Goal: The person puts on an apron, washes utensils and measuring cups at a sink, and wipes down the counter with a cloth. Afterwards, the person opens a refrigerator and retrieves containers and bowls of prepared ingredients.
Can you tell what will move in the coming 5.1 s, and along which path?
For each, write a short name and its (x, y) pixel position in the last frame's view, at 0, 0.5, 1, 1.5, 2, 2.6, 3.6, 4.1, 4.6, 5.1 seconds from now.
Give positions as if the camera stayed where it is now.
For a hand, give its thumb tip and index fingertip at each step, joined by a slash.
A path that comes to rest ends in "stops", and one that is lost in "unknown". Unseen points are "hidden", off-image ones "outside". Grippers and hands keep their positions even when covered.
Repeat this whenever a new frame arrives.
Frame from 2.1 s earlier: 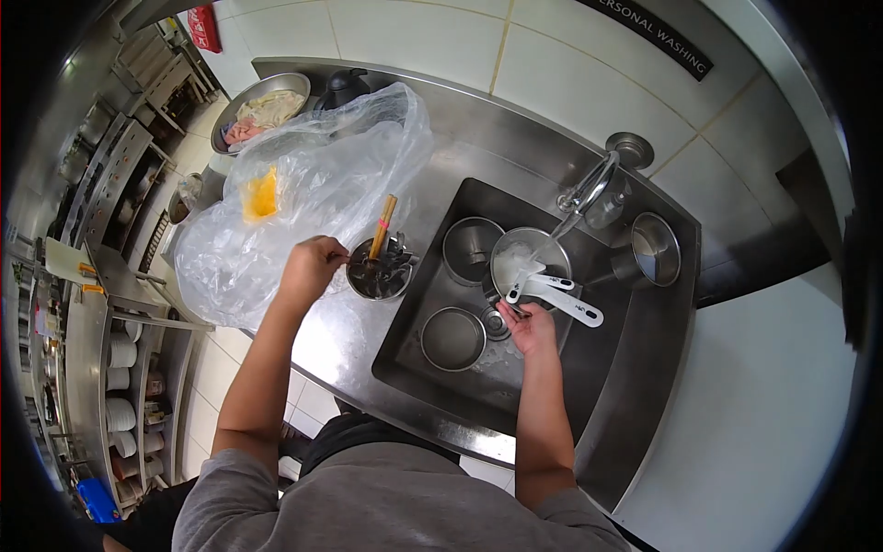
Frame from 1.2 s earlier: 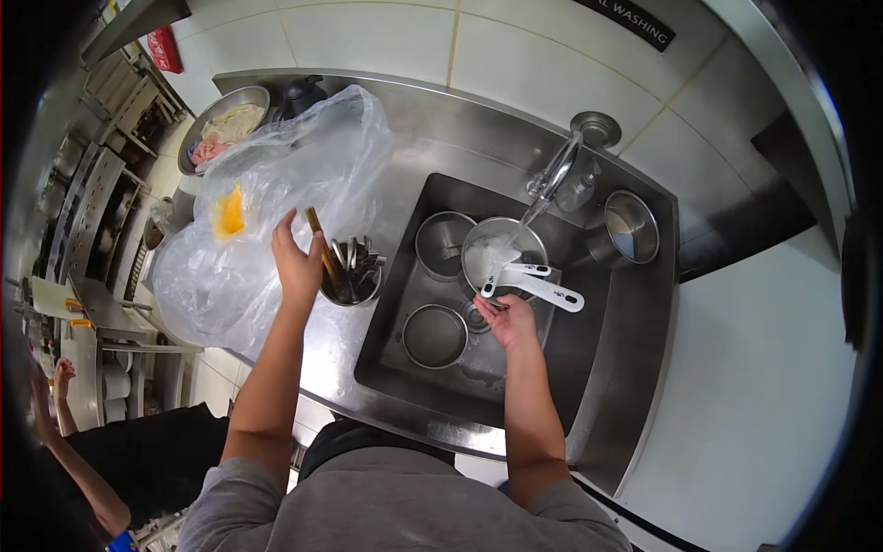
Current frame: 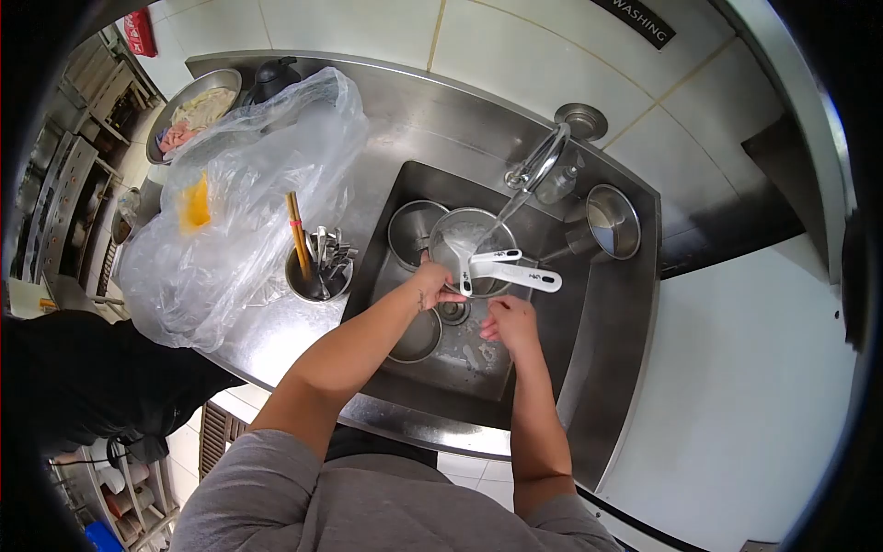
steel pot with white rice paddles: (472, 251) (475, 253) (483, 262) (475, 251) (442, 330) (281, 402) (152, 471) (116, 464) (120, 493) (160, 535)
short white rice paddle: (464, 265) (481, 260) (323, 272) (334, 275) (334, 275) (334, 275) (334, 275) (159, 366) (124, 403) (147, 460)
steel utensil holder with cutlery: (319, 269) (319, 269) (319, 269) (319, 269) (319, 269) (319, 269) (229, 363) (132, 393) (117, 421) (146, 470)
left hand: (451, 281)/(440, 256) (458, 284)/(440, 257) (461, 288)/(447, 263) (455, 282)/(446, 258) (410, 357)/(414, 338) (275, 451)/(280, 426) (176, 505)/(172, 487) (134, 488)/(132, 475) (134, 502)/(134, 496) (174, 539)/(172, 533)
right hand: (488, 301)/(487, 302) (510, 263)/(508, 250) (356, 254)/(354, 238) (562, 255)/(563, 243) (521, 221)/(522, 200) (340, 296)/(352, 283) (258, 383)/(252, 369) (147, 394)/(149, 394) (122, 408)/(126, 411) (150, 458)/(153, 460)

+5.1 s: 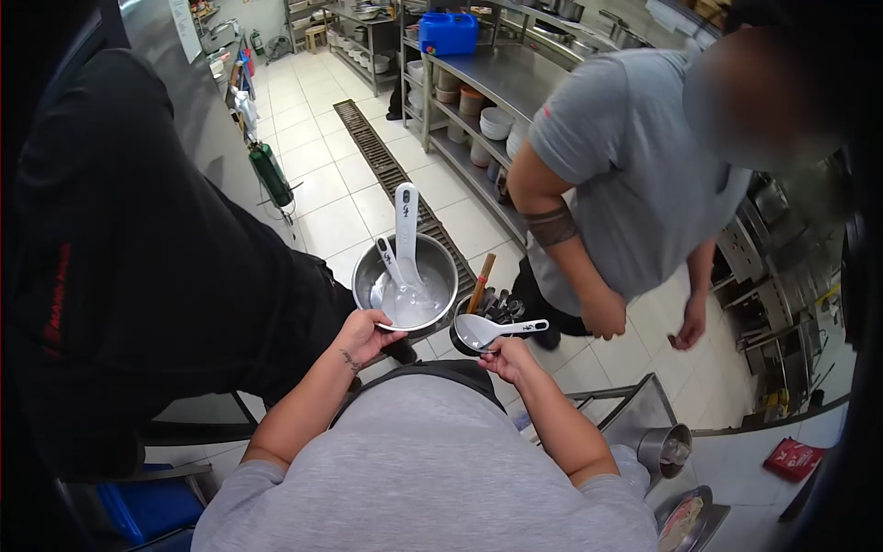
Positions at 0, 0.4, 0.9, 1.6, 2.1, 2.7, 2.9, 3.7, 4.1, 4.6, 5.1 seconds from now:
steel pot with white rice paddles: (404, 284) (375, 237) (352, 187) (304, 86) (267, 69) (241, 54) (230, 58) (220, 59) (214, 62) (203, 79) (203, 79)
short white rice paddle: (491, 330) (470, 257) (459, 160) (378, 74) (319, 46) (272, 37) (255, 39) (200, 67) stops
steel utensil holder with cutlery: (483, 327) (463, 252) (453, 159) (377, 78) (318, 53) (272, 43) (254, 45) (199, 74) stops
left hand: (387, 317)/(397, 315) (367, 260)/(374, 258) (354, 193)/(356, 196) (302, 87)/(304, 88) (267, 67)/(267, 69) (243, 50)/(243, 52) (232, 54)/(232, 57) (226, 52)/(225, 56) (220, 54)/(219, 59) (205, 73)/(200, 82) (202, 76)/(196, 86)
right hand: (490, 345)/(486, 343) (471, 272)/(469, 272) (462, 168)/(460, 169) (380, 79)/(378, 81) (323, 51)/(322, 52) (277, 40)/(276, 41) (259, 42)/(258, 43) (200, 70)/(199, 71) (199, 70)/(198, 72) (207, 60)/(205, 63) (217, 69)/(217, 72)

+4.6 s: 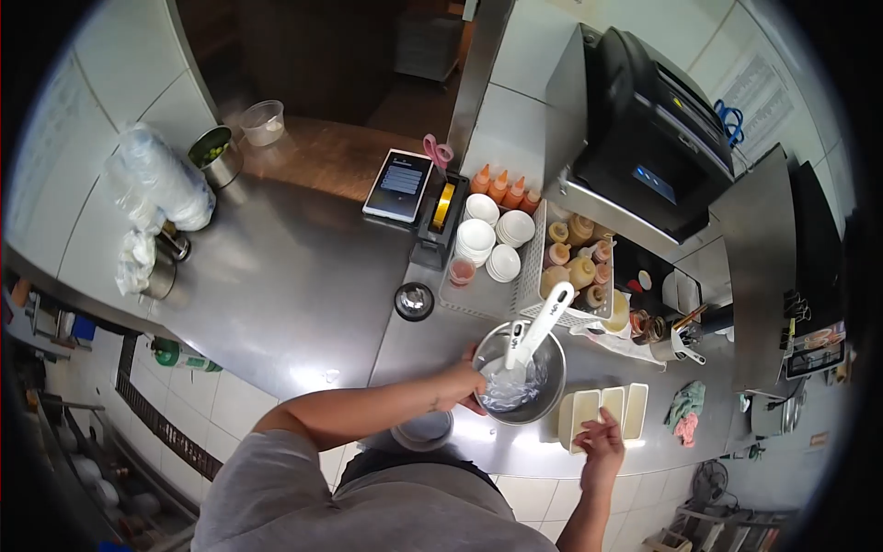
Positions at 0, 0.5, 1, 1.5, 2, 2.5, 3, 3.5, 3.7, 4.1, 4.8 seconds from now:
steel pot with white rice paddles: (517, 373) (531, 372) (530, 368) (530, 368) (530, 368) (530, 368) (530, 368) (530, 368) (530, 368) (530, 367) (509, 394)
small round metal bowl: (422, 429) (422, 429) (446, 394) (452, 399) (451, 392) (450, 394) (477, 374) (586, 399) (551, 373) (520, 397) (520, 397)
left hand: (485, 393)/(488, 353) (497, 373)/(495, 335) (433, 361)/(442, 349) (428, 360)/(443, 340) (429, 344)/(443, 323) (429, 348)/(441, 336) (424, 298)/(439, 299) (434, 345)/(445, 341) (473, 374)/(479, 351) (506, 382)/(511, 361) (479, 417)/(484, 391)
right hand: (598, 427)/(603, 410) (505, 448)/(511, 439) (483, 416)/(489, 416) (462, 398)/(464, 396) (462, 391)/(464, 391) (456, 387)/(461, 385) (477, 351)/(489, 342) (598, 397)/(606, 391) (531, 382)/(574, 363) (524, 470)/(541, 453) (589, 528)/(590, 519)

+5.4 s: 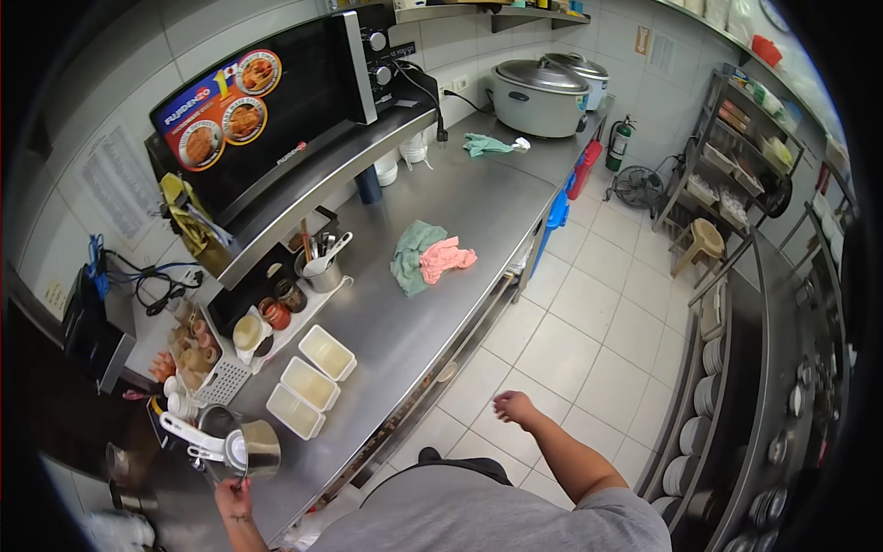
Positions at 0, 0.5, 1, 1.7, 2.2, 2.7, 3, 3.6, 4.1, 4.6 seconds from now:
steel pot with white rice paddles: (241, 451) (330, 359) (474, 236) (475, 155) (475, 155) (490, 158) (540, 153) (616, 140) (608, 117) (583, 114)
pink cloth: (446, 258) (446, 258) (446, 258) (465, 216) (477, 204) stops
left hand: (232, 476)/(225, 467) (307, 382)/(296, 352) (480, 227)/(467, 216) (458, 188)/(452, 183) (476, 149)/(455, 151) (487, 166)/(487, 164) (534, 174)/(528, 175) (621, 144)/(608, 144) (612, 121)/(601, 119) (591, 113)/(583, 112)
right hand: (495, 407)/(493, 406) (532, 384)/(531, 385) (602, 317)/(600, 317) (588, 244)/(585, 245) (575, 171)/(570, 172) (573, 153)/(567, 159) (563, 139)/(552, 140) (630, 136)/(621, 135) (622, 112)/(615, 110) (621, 120)/(617, 124)

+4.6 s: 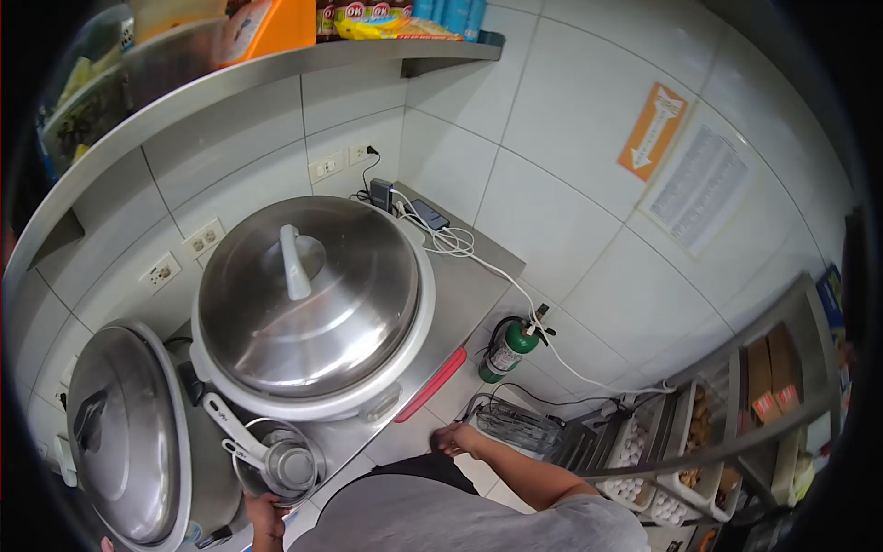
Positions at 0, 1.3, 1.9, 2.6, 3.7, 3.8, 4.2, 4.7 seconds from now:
steel pot with white rice paddles: (277, 462) hidden hidden (274, 454) (277, 442) (277, 442) (274, 456) (275, 388)
light blue rice cooker with steel lid: (312, 306) (312, 306) (312, 306) (312, 306) (348, 271) (348, 262) (339, 258) (339, 258)
left hand: (271, 494)/(258, 477) (347, 507)/(337, 525) (337, 494)/(330, 496) (295, 479)/(282, 490) (330, 362)/(326, 357) (326, 346)/(313, 343) (278, 490)/(245, 496) (281, 429)/(254, 428)
right hand: (438, 441)/(434, 434) (482, 235)/(480, 227) (452, 211)/(450, 198) (430, 274)/(423, 251) (429, 196)/(421, 203) (427, 190)/(419, 198) (467, 288)/(464, 290) (342, 414)/(339, 412)

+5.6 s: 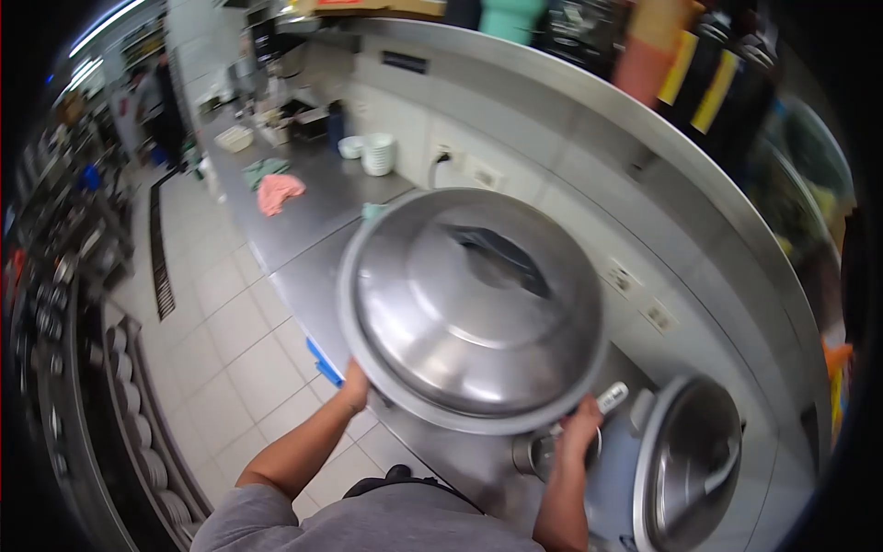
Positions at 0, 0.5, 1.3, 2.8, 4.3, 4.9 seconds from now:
large grey rice cooker with steel lid: (472, 310) (488, 297) (487, 294) (487, 294) hidden hidden
grey-green cloth: (263, 170) (263, 170) (263, 170) (309, 260) (189, 134) (220, 129)
crumpled white tissue: hidden (344, 262) (254, 257) hidden hidden hidden
left hand: (365, 346)/(376, 345) (373, 341)/(370, 332) (190, 279)/(200, 283) (193, 237)/(199, 240) (148, 228)/(151, 229) (153, 215)/(153, 217)
right hand: (588, 391)/(579, 389) (645, 340)/(662, 324) (253, 262)/(257, 257) (291, 255)/(302, 248) (194, 126)/(192, 125) (215, 125)/(220, 118)

